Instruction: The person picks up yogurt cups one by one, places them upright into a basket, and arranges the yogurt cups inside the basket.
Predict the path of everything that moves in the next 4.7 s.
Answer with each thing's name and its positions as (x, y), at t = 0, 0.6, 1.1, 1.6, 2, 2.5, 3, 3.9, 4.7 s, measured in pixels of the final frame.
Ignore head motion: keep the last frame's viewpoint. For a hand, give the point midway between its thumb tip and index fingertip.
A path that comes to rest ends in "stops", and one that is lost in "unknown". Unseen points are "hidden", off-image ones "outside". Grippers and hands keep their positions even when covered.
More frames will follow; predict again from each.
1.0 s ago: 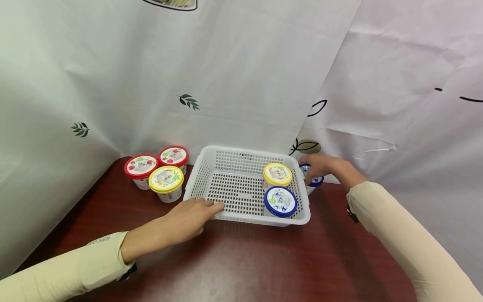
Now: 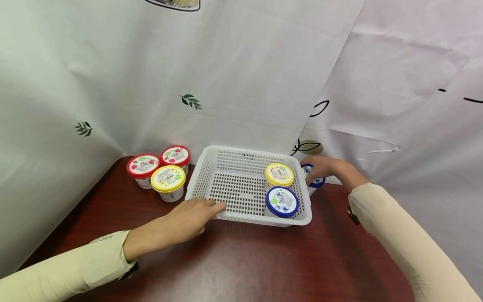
yogurt cup with blue lid: (312, 179) (315, 180) (318, 178) (322, 174) (324, 173) (326, 169) (319, 166) (294, 169) (273, 172)
right hand: (300, 175) (304, 175) (309, 173) (312, 170) (315, 168) (317, 163) (308, 162) (282, 168) (260, 171)

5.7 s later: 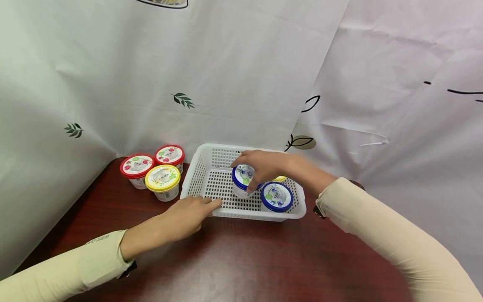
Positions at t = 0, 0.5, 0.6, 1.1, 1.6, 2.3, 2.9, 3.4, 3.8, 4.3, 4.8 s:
yogurt cup with blue lid: (246, 180) (243, 190) stops
left hand: (208, 216) (208, 215) (209, 215) (207, 215) (207, 215) (207, 216) (210, 215) (200, 208) (190, 203) (183, 197) (174, 191)
right hand: (236, 180) (231, 190) (231, 192) (230, 196) (231, 198) (232, 196) (236, 189) (242, 192) (256, 193) (272, 207) (283, 217)

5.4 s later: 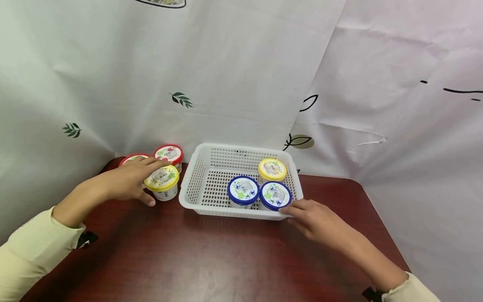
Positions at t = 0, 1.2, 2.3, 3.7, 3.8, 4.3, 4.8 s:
yogurt cup with red lid: (135, 163) (138, 170) (136, 174) (121, 191) (120, 191) (114, 187) (119, 183)
left hand: (156, 186) (137, 171) (136, 172) (121, 188) (119, 188) (115, 184) (121, 179)

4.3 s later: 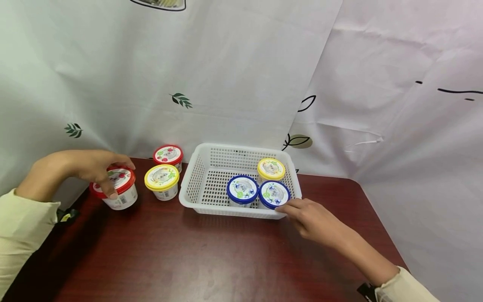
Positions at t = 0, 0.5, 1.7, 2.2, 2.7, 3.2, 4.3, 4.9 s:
yogurt cup with red lid: (115, 186) (121, 182) (161, 177) (178, 178) (190, 180) (197, 180) (208, 181) (210, 183)
left hand: (116, 184) (122, 179) (165, 177) (183, 180) (196, 181) (204, 181) (216, 181) (217, 184)

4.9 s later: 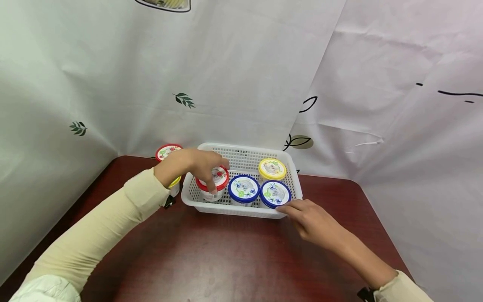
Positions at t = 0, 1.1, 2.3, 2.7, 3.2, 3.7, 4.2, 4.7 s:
left hand: (218, 183) (218, 187) (202, 175) (189, 171) (171, 177) (167, 183) stops

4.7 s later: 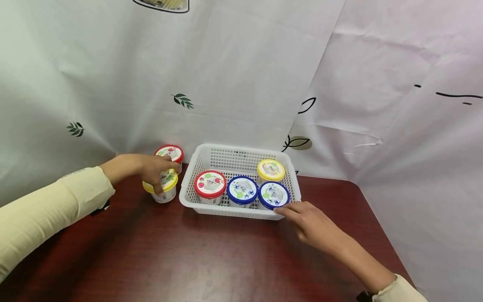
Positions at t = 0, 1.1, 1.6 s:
yogurt cup with yellow lid: (162, 185) (157, 178) (155, 170)
left hand: (166, 187) (161, 182) (159, 169)

